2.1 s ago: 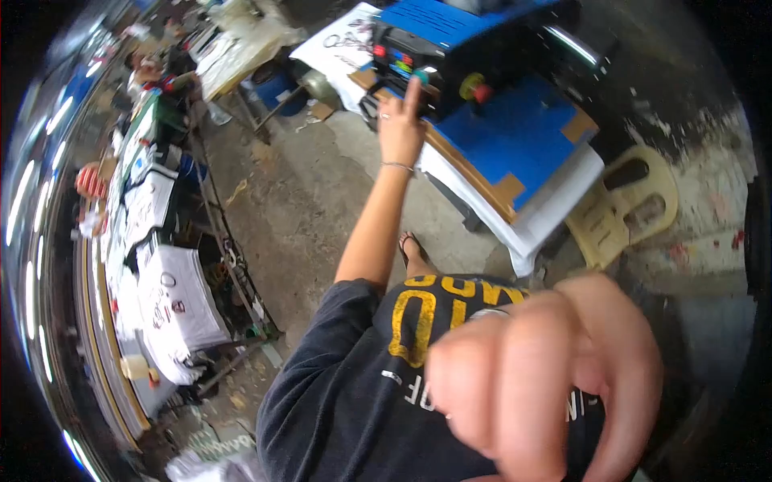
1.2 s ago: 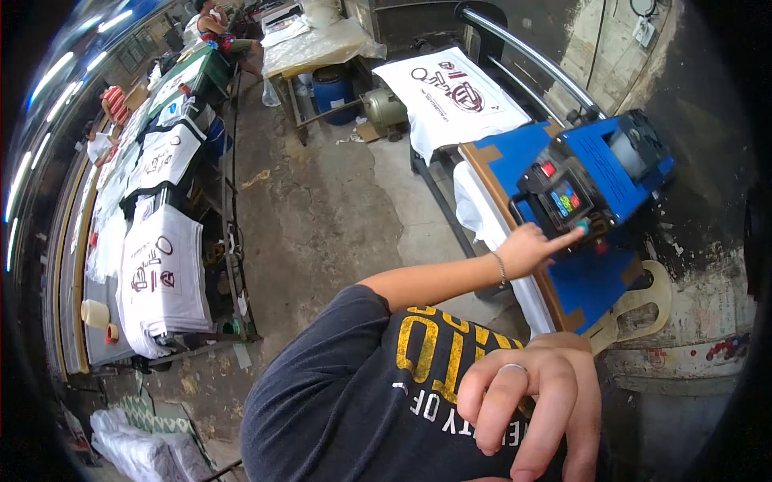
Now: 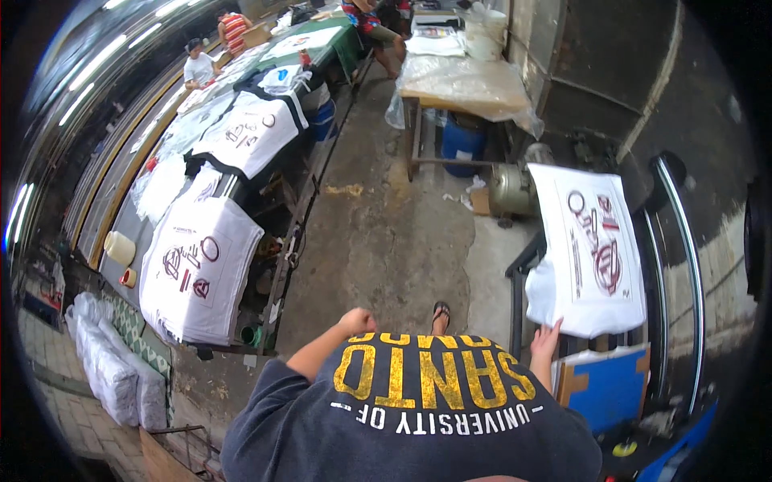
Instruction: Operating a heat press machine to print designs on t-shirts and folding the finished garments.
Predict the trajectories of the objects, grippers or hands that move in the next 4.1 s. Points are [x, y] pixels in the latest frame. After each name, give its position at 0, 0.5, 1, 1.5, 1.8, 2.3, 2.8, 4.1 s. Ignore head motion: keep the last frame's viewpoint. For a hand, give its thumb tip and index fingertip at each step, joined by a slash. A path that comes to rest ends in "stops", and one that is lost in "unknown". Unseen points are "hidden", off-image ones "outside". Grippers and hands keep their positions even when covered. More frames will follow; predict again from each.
white t-shirt with maroon print: [587, 247] [612, 199] [394, 154] [276, 236] [229, 258] [182, 234] [162, 249] [206, 272]
left hand: [374, 325]/[370, 325] [411, 235]/[408, 242] [384, 193]/[379, 176] [279, 304]/[270, 299] [218, 351]/[218, 348] [137, 313]/[140, 323] [103, 290]/[102, 294] [154, 345]/[158, 348]
right hand: [563, 321]/[552, 320] [636, 162]/[635, 166] [407, 146]/[406, 150] [231, 167]/[236, 174] [202, 169]/[203, 172] [210, 134]/[212, 130] [159, 162]/[161, 158] [210, 174]/[213, 171]

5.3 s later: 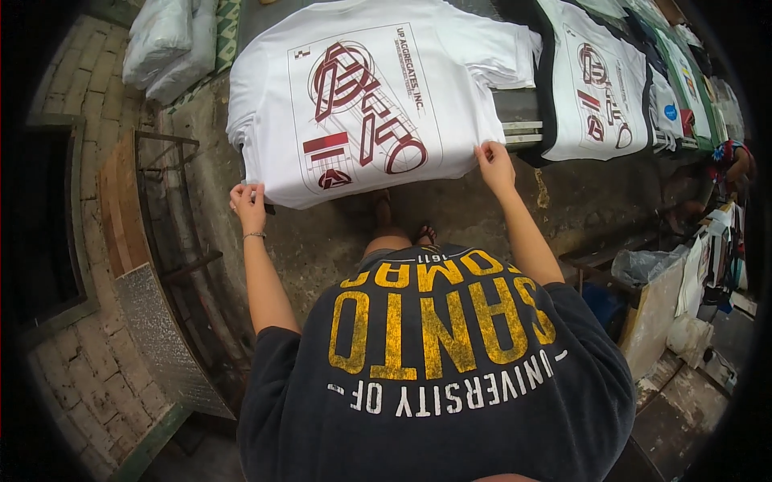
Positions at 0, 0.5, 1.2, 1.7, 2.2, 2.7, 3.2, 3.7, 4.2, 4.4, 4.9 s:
white t-shirt with maroon print: [362, 106] [363, 85] [363, 85] [363, 85] [363, 85] [363, 85] [363, 85] [363, 85] [363, 85] [363, 85] hidden
white t-shirt with maroon print: [597, 84] [597, 84] [597, 84] [597, 84] [597, 84] [597, 84] [593, 86] [608, 85] [600, 114] [631, 147] [617, 161]
left hand: [261, 187]/[257, 190] [315, 81]/[308, 62] [306, 41]/[288, 24] [294, 77]/[275, 70] [543, 91]/[538, 75] [550, 53]/[541, 45] [538, 45]/[533, 44] [603, 69]/[602, 72] [618, 165]/[614, 156] [642, 190]/[641, 181] [648, 176]/[650, 170]
right hand: [475, 149]/[482, 151] [407, 73]/[406, 50] [375, 43]/[383, 20] [483, 217]/[501, 195] [539, 263]/[541, 257] [574, 256]/[573, 255] [610, 212]/[606, 210] [623, 174]/[625, 164] [656, 192]/[656, 188] [639, 214]/[649, 210] [573, 357]/[575, 353]

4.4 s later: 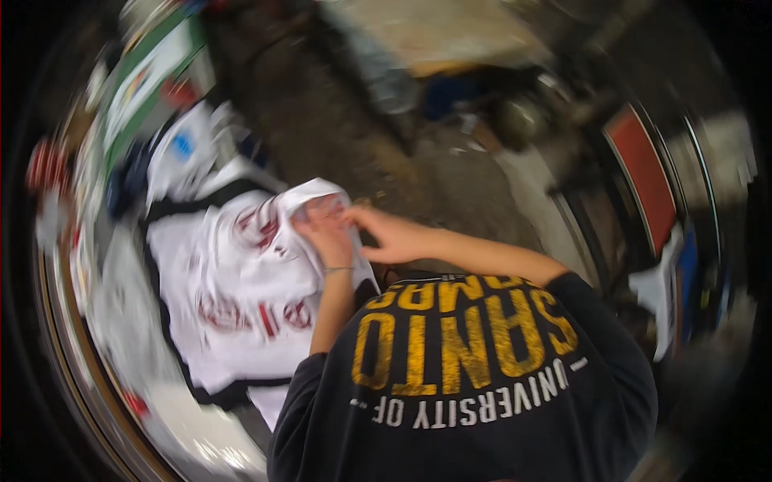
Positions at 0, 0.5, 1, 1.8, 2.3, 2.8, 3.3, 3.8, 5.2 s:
white t-shirt with maroon print: [271, 235] [293, 224] [595, 250] [625, 234] [653, 193] [663, 162] [663, 162] [663, 162] [701, 148]
left hand: [316, 207]/[302, 201] [285, 181]/[275, 176] [591, 244]/[586, 245] [618, 171]/[620, 172] [638, 105]/[641, 104] [721, 171]/[728, 193] [727, 162]/[722, 159] [711, 148]/[712, 154] [652, 45]/[658, 54]
right hand: [366, 249]/[348, 226] [555, 236]/[549, 229] [602, 262]/[599, 217] [669, 264]/[672, 259] [708, 258]/[710, 257] [732, 237]/[733, 231] [734, 215]/[736, 205] [725, 192]/[722, 188] [726, 244]/[724, 237]

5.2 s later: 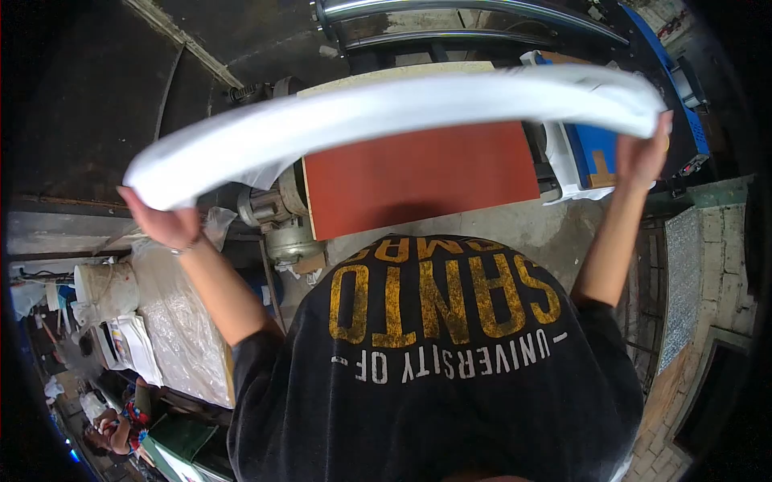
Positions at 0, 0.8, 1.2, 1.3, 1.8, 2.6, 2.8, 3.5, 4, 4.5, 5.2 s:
white t-shirt with maroon print: [398, 108] [397, 15] [408, 135] [402, 141] [401, 151] [400, 145] stops
left hand: [125, 191]/[142, 159] [137, 90]/[158, 77] [288, 189]/[291, 200] [288, 197]/[292, 205] [285, 216]/[289, 227] [393, 170]/[382, 145] [364, 129]/[354, 106] [359, 185]/[348, 162] [433, 82]/[430, 67] [433, 95]/[425, 78] [346, 206]/[329, 188]
right hand: [663, 113]/[645, 90] [664, 45]/[646, 28] [531, 186]/[527, 193] [526, 188]/[522, 193] [522, 198]/[517, 204] [425, 165]/[422, 145] [436, 108]/[432, 92] [481, 191]/[492, 170] [513, 233]/[522, 211] [656, 209]/[672, 199] [657, 167]/[664, 168]

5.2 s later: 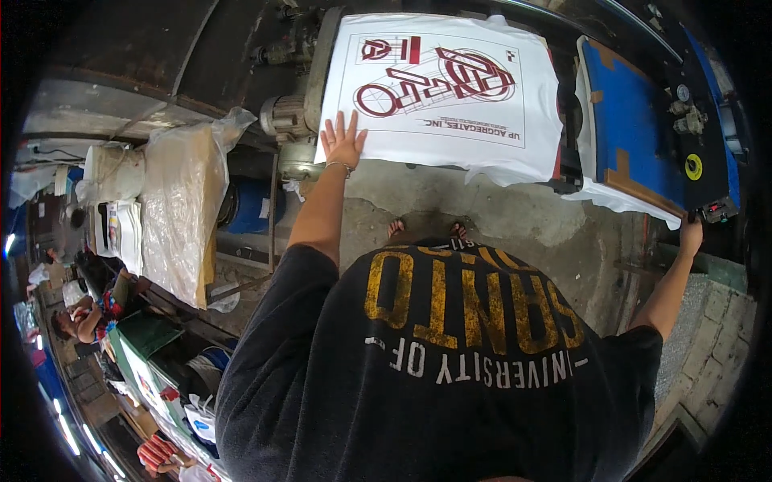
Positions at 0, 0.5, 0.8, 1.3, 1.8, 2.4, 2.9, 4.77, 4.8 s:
blue heat press head: [661, 130] [661, 130] [661, 130] [495, 73] [436, 67] [446, 77] stops
white t-shirt with maroon print: [609, 196] [609, 196] [609, 196] [609, 196] [609, 196] [609, 196] [609, 196] [608, 458] [601, 462]
left hand: [365, 134]/[353, 113] [381, 152]/[357, 115] [366, 151]/[337, 122] [351, 242]/[345, 236] [340, 237]/[338, 235] [348, 225]/[345, 225] [461, 227]/[459, 229] [627, 451]/[626, 450] [624, 456]/[623, 455]
right hand: [685, 209]/[690, 214] [654, 193]/[666, 193] [611, 181]/[624, 186] [532, 188]/[545, 174] [452, 177]/[468, 161] [467, 178]/[477, 163] [517, 302]/[514, 298] [556, 466]/[558, 470] [547, 469]/[547, 474]

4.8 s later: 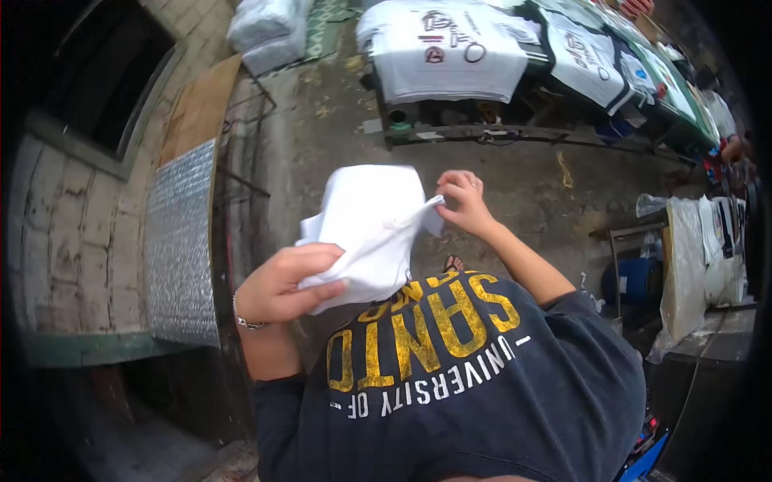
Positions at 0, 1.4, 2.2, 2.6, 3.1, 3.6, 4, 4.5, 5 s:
white t-shirt with maroon print: [368, 231] outside [437, 36] [435, 37] [439, 39] [434, 49] [432, 63] [435, 68] [420, 59]
left hand: [349, 287]/[344, 278] outside [358, 30]/[355, 32] [357, 29]/[350, 33] [389, 24]/[384, 18] [409, 55]/[400, 53] [407, 59]/[401, 63] [352, 50]/[349, 61] [372, 42]/[361, 44]
right hand: [441, 210]/[440, 200] outside [489, 26]/[490, 29] [483, 24]/[484, 21] [436, 18]/[436, 13] [498, 62]/[499, 55] [499, 74]/[502, 80] [500, 74]/[501, 78] [521, 95]/[522, 96]

